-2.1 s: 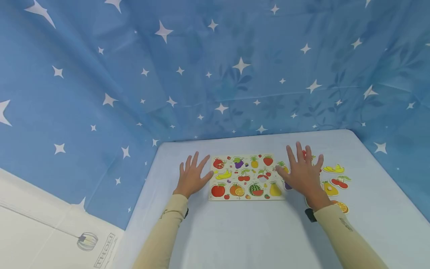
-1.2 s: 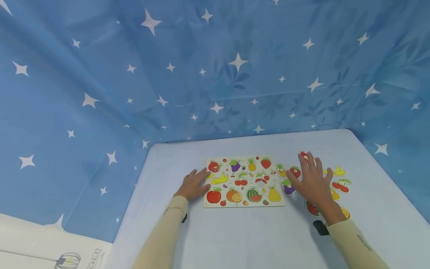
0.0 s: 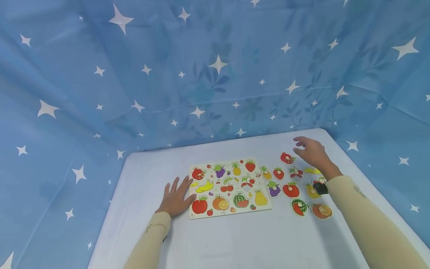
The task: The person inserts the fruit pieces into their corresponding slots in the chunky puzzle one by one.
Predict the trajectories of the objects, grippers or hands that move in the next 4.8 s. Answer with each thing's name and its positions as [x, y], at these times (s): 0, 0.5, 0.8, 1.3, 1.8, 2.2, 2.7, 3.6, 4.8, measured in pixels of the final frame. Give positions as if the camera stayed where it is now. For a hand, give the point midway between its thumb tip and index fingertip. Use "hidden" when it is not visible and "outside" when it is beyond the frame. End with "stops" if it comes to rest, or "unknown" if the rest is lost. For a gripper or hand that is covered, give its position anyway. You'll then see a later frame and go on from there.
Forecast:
red pomegranate puzzle piece: [288, 158] [288, 158] [288, 158] [285, 157] [284, 157] [267, 153] [228, 157] [195, 171] [195, 172]
right hand: [298, 146] [291, 151] [290, 154] [289, 159] [288, 157] [270, 152] [232, 155] [199, 172] [199, 165]

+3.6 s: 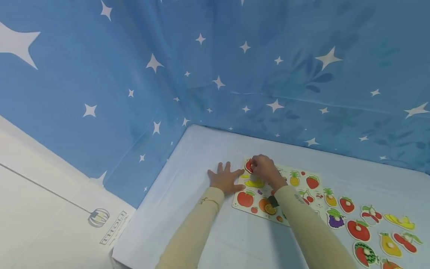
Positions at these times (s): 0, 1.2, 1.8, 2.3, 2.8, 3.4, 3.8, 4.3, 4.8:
purple grape puzzle piece: [335, 220] [335, 220] [335, 220] [335, 220] [335, 220] [335, 220] [335, 220] [337, 216] [339, 211]
right hand: [255, 167] [259, 161] [281, 164] [303, 168] [331, 181] [346, 203] [341, 209] [342, 212] [346, 206]

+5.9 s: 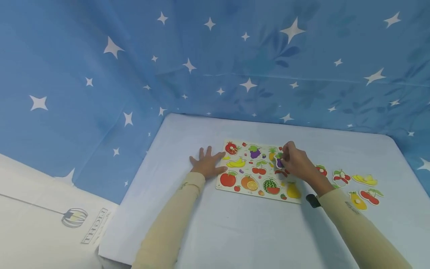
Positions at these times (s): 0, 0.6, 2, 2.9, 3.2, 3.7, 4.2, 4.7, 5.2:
purple grape puzzle piece: [281, 161] [265, 152] [254, 151] stops
right hand: [287, 156] [271, 148] [257, 150] [263, 146] [275, 149] [302, 157] [330, 166] [340, 171] [317, 164]

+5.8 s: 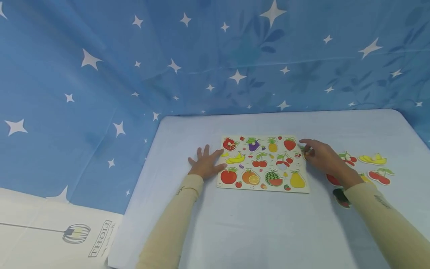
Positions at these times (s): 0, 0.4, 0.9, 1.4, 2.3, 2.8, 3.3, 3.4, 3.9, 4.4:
pineapple puzzle piece: [307, 152] [307, 152] [309, 151] [298, 149] [271, 146] [271, 145] [271, 145] [272, 145] stops
right hand: [307, 149] [307, 149] [314, 148] [303, 145] [276, 144] [274, 144] [271, 144] [272, 143] [295, 141] [330, 144]

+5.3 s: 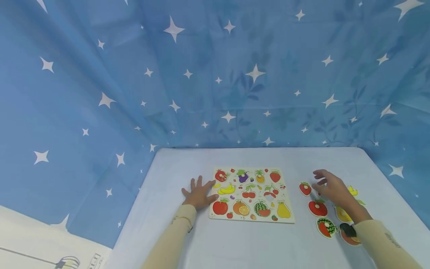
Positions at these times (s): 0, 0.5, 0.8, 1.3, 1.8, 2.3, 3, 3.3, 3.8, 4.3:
strawberry puzzle piece: [305, 188] [305, 188] [305, 188] [304, 189] [293, 181] [278, 176] [275, 174] stops
right hand: [316, 180] [309, 184] [307, 185] [306, 184] [295, 175] [280, 169] [276, 169] [275, 168] [278, 166] [285, 164]

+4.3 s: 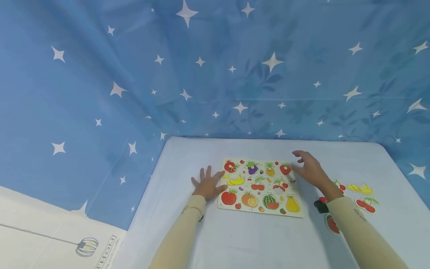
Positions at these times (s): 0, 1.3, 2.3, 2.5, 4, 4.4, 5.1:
yellow banana puzzle piece: [360, 189] [360, 189] [360, 189] [360, 189] [356, 182] [345, 175] [317, 167]
right hand: [296, 160] [350, 171] [368, 179] [365, 179] [362, 180] [350, 171] [322, 163]

